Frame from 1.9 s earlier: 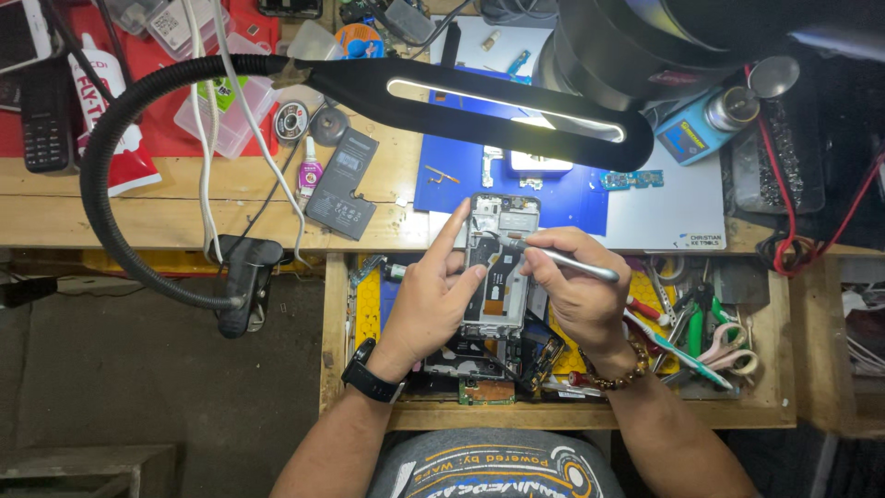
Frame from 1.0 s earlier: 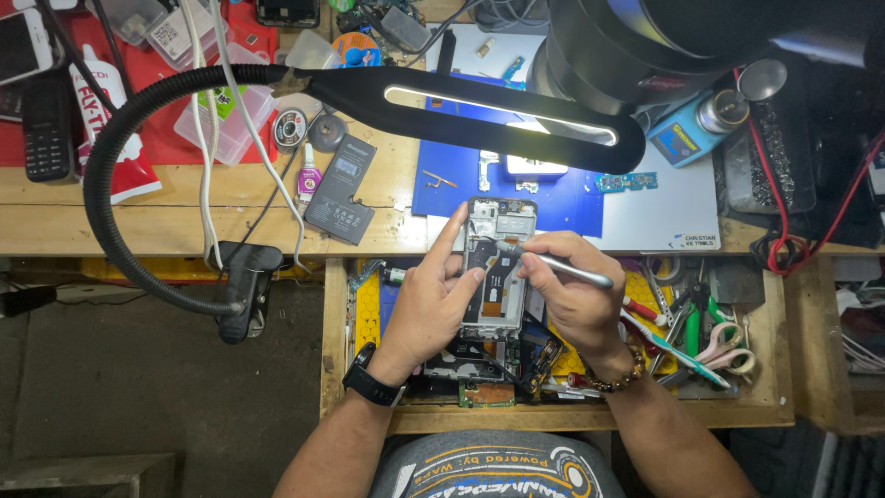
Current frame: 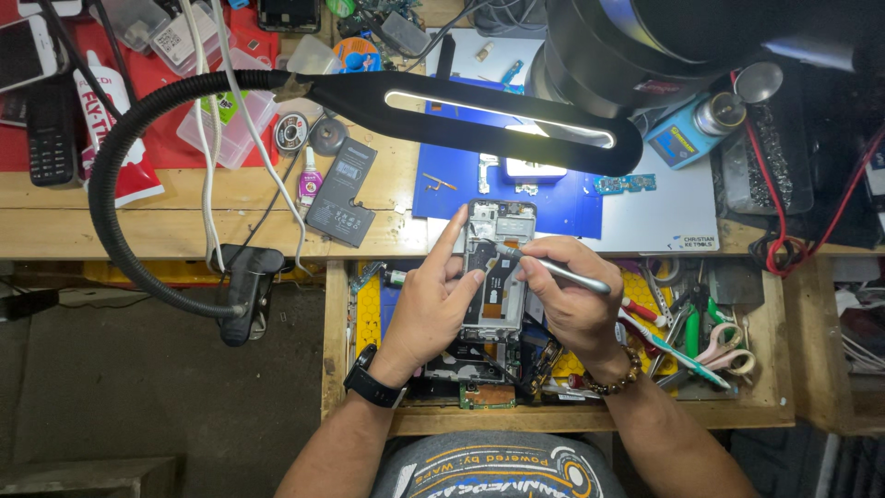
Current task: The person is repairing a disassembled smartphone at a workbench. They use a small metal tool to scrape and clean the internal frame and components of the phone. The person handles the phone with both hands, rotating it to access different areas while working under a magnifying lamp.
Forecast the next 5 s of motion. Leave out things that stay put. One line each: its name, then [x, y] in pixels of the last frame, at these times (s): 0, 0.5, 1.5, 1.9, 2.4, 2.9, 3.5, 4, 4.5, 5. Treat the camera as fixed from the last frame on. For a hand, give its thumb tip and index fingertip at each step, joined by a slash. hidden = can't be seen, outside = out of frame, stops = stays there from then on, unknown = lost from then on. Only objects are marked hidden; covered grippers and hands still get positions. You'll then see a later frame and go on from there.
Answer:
silver metal scraping tool: [560, 271] [561, 268] [557, 269] [556, 270] [562, 261] [558, 266] [563, 259] [564, 248] [564, 253] [562, 266]
right hand: [524, 260]/[526, 249] [529, 260]/[527, 247] [524, 270]/[526, 248] [527, 268]/[524, 248] [529, 262]/[525, 241] [527, 267]/[524, 246] [532, 259]/[525, 238] [536, 246]/[525, 234] [535, 256]/[525, 236] [535, 263]/[529, 245]

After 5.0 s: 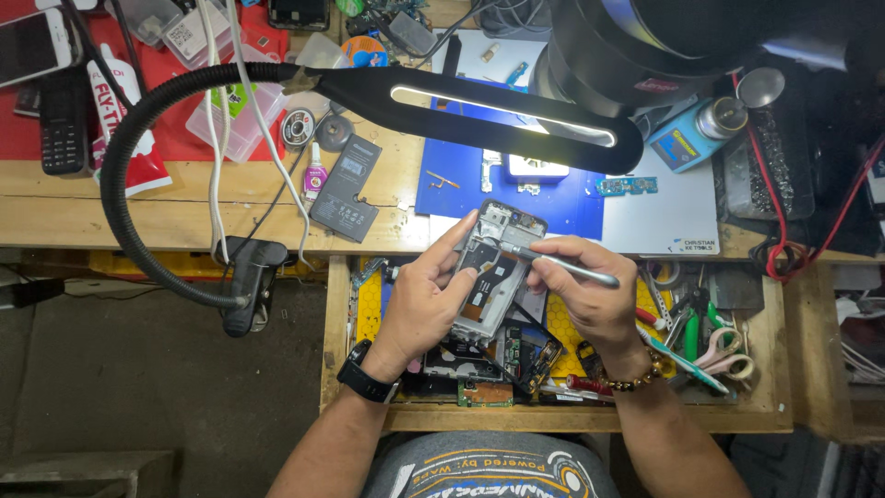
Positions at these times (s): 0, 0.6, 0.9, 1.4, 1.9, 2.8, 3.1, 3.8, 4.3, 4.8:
disassembled smartphone frame: [492, 271] [478, 277] stops
silver metal scraping tool: [567, 267] [552, 284] [547, 281] [547, 278] [550, 268] [543, 287] [553, 271] [551, 268] [546, 277] [548, 284]
left hand: [472, 271]/[473, 210] [500, 298]/[468, 216] [508, 327]/[458, 219] [501, 317]/[455, 220] [501, 315]/[456, 220] [500, 313]/[458, 220] [502, 312]/[458, 219] [501, 312]/[458, 219] [502, 312]/[457, 219] [476, 291]/[461, 220]
right hand: [540, 263]/[534, 245] [518, 277]/[521, 260] [517, 278]/[517, 262] [519, 275]/[514, 260] [524, 268]/[517, 253] [514, 283]/[516, 266] [526, 267]/[517, 255] [529, 264]/[519, 252] [518, 275]/[515, 260] [513, 281]/[516, 263]

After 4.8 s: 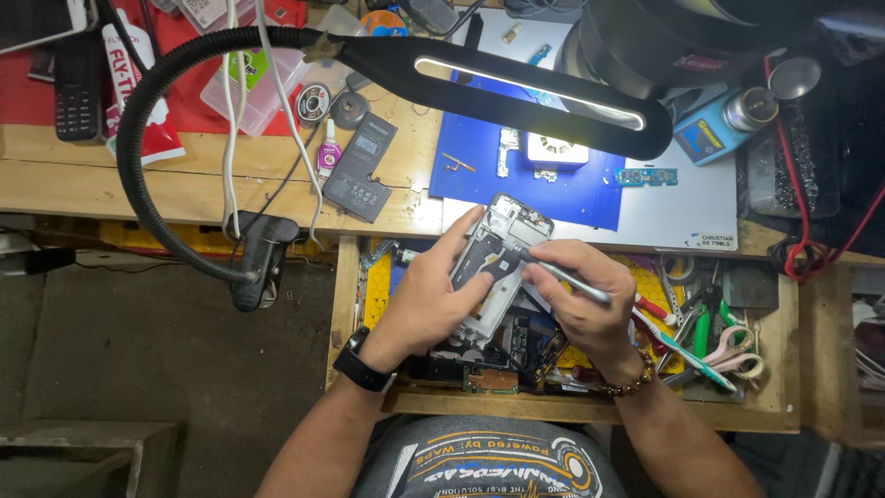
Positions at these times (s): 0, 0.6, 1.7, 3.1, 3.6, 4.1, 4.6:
silver metal scraping tool: [564, 277] [536, 301] [563, 280] [626, 365] [608, 337] [574, 385] hidden
left hand: [489, 280]/[478, 207] [473, 259]/[479, 208] [474, 254]/[481, 218] stops
right hand: [528, 272]/[532, 254] [510, 288]/[506, 271] [533, 270]/[540, 252] [634, 377]/[641, 368] [612, 361]/[614, 351] [590, 393]/[600, 389] [622, 392]/[625, 381]

